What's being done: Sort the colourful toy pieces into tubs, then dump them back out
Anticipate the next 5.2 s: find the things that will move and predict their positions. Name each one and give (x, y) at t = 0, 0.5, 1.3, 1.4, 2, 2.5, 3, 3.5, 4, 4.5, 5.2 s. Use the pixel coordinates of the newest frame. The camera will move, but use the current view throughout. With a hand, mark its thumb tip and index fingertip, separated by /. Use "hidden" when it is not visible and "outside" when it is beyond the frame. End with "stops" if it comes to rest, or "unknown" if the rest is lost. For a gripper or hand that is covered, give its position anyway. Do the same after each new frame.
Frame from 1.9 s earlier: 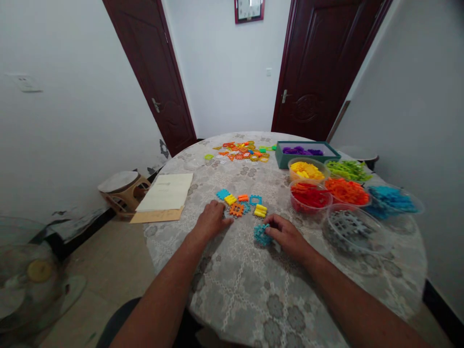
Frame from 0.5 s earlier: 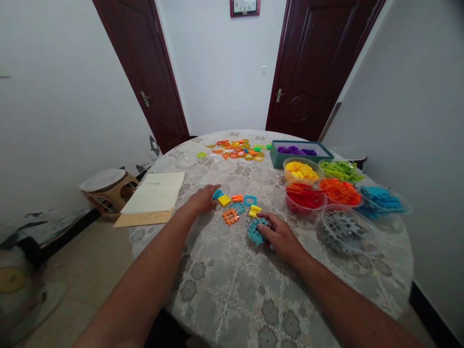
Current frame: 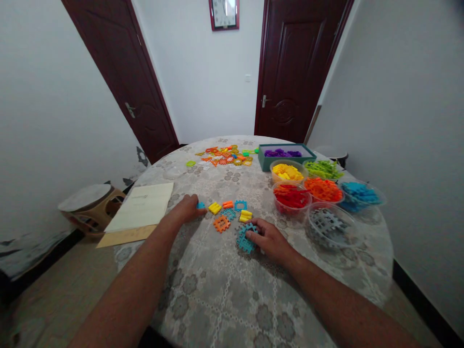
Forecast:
stack of blue lattice pieces: (247, 239) (244, 238) (254, 232) (268, 225) (387, 178) (373, 186) hidden hidden hidden hidden hidden
blue ridged block: (201, 206) (222, 235) hidden hidden hidden hidden hidden hidden hidden hidden hidden
yellow ridged block: (246, 216) (246, 216) (246, 216) (246, 216) (246, 216) (246, 216) (246, 216) (246, 216) (247, 219) (252, 200) (299, 165)
left hand: (205, 211)/(198, 205) (227, 221)/(226, 225) (239, 226)/(238, 225) (237, 225)/(236, 225) (233, 225)/(233, 225) (233, 225)/(232, 226) (231, 224)/(231, 228) (223, 223)/(223, 220) (226, 231)/(224, 214) (222, 228)/(222, 212) (222, 228)/(222, 211)
right hand: (246, 234)/(244, 227) (245, 237)/(243, 229) (253, 231)/(250, 218) (267, 225)/(264, 210) (384, 178)/(397, 174) (372, 185)/(380, 184) (381, 186)/(386, 184) (261, 218)/(253, 209) (246, 221)/(243, 214) (253, 206)/(252, 197) (302, 163)/(305, 162)

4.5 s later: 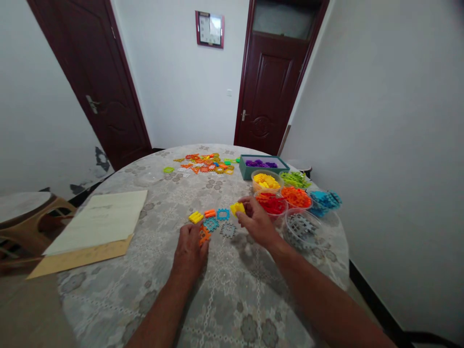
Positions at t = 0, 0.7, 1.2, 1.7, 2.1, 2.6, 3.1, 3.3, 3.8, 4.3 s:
yellow ridged block: (237, 208) (277, 176) hidden hidden hidden hidden hidden hidden hidden hidden
orange square frame piece: (204, 235) (204, 234) (205, 234) (221, 223) (261, 197) (308, 190) (294, 179) (306, 179) (300, 189) hidden
left hand: (205, 239)/(205, 222) (205, 239)/(206, 221) (210, 239)/(205, 216) (212, 240)/(211, 221) (212, 241)/(213, 233) (209, 240)/(212, 230) stops
right hand: (238, 214)/(238, 205) (280, 174)/(282, 173) (229, 213)/(226, 210) (228, 221)/(223, 214) (268, 196)/(266, 188) (315, 193)/(314, 185) (300, 178)/(297, 172) (310, 180)/(308, 175) (300, 188)/(297, 184) (305, 187)/(302, 188)

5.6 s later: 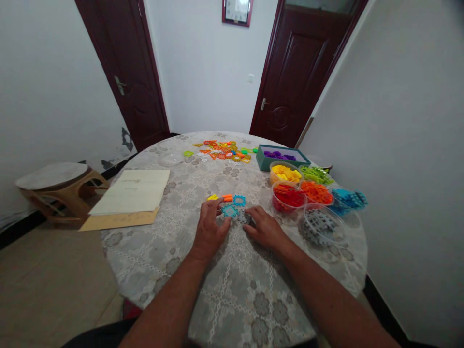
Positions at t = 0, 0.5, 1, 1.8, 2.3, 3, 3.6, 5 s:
grey square frame piece: (244, 217) (238, 216) (238, 221) (297, 203) (325, 214) hidden hidden hidden
blue square frame piece: (230, 211) (230, 213) (233, 218) (231, 214) (240, 218) (245, 225) (239, 203) (355, 194)
blue square frame piece: (239, 200) (239, 200) (239, 200) (239, 200) (239, 200) (239, 200) (239, 200) (354, 195)
left hand: (227, 217)/(225, 200) (229, 221)/(230, 203) (234, 221)/(231, 208) (233, 215)/(234, 211) (240, 220)/(236, 212) (242, 224)/(242, 223) (226, 214)/(228, 214) (228, 213)/(226, 213)
right hand: (247, 226)/(244, 212) (244, 226)/(239, 212) (238, 228)/(234, 219) (302, 207)/(297, 200) (335, 219)/(325, 212) (253, 225)/(249, 220) (242, 199)/(242, 193) (356, 198)/(352, 194)

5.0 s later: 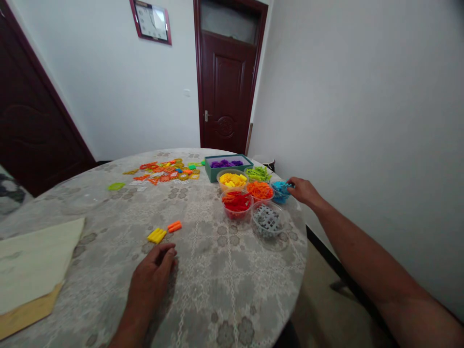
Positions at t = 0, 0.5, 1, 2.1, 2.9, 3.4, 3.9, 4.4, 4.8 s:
small orange ridged block: (174, 227) (174, 227) (174, 227) (241, 175) (275, 181) (270, 189) hidden hidden hidden
yellow ridged block: (157, 235) (157, 235) (157, 235) (157, 235) (157, 235) (157, 235) (157, 235) (151, 244) (170, 249)
left hand: (173, 250)/(174, 249) (174, 250)/(174, 249) (152, 252)/(154, 245) (148, 251)/(151, 245) (150, 250)/(152, 246) (151, 251)/(153, 245) (147, 252)/(150, 243) (136, 254)/(130, 247) (136, 252)/(133, 245)
right hand: (289, 188)/(286, 185) (288, 191)/(286, 184) (226, 219)/(219, 215) (241, 177)/(239, 174) (276, 181)/(277, 184) (271, 187)/(274, 190) (266, 181)/(267, 183) (163, 248)/(147, 241) (168, 261)/(162, 248)

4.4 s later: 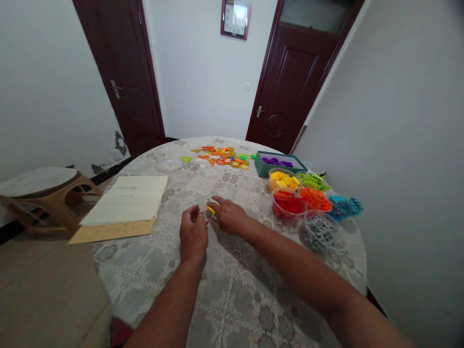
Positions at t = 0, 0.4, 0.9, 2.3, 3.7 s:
yellow ridged block: (211, 210) (225, 220) (286, 175) hidden hidden
left hand: (202, 213)/(198, 206) (204, 212)/(200, 206) (208, 214)/(209, 210) (216, 220)/(217, 217) (224, 225)/(227, 225)
right hand: (219, 217)/(208, 206) (223, 229)/(219, 216) (287, 179)/(285, 171) (252, 262)/(248, 258) (255, 262)/(252, 257)

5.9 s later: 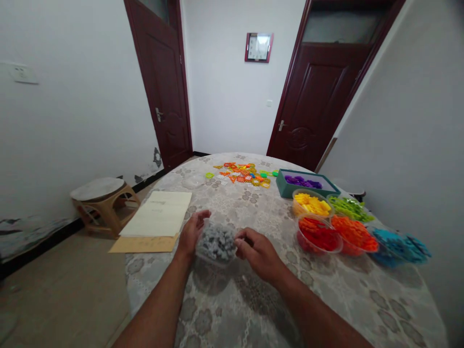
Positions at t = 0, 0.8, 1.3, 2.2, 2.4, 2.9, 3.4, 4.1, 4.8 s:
clear round plastic tub: (217, 246) (249, 216) (274, 228) (280, 229) (283, 226) (291, 222) (295, 222) (303, 221) (298, 221)
bunch of grey toy pieces: (217, 243) (235, 228) (234, 223) (234, 226) (232, 226) (231, 228) (230, 222) (230, 221) (229, 225)
right hand: (237, 241)/(237, 246) (272, 218)/(272, 220) (300, 245)/(289, 247) (308, 245)/(297, 245) (312, 245)/(300, 244) (322, 244)/(310, 242) (325, 243)/(313, 241) (334, 241)/(320, 239) (328, 242)/(316, 239)

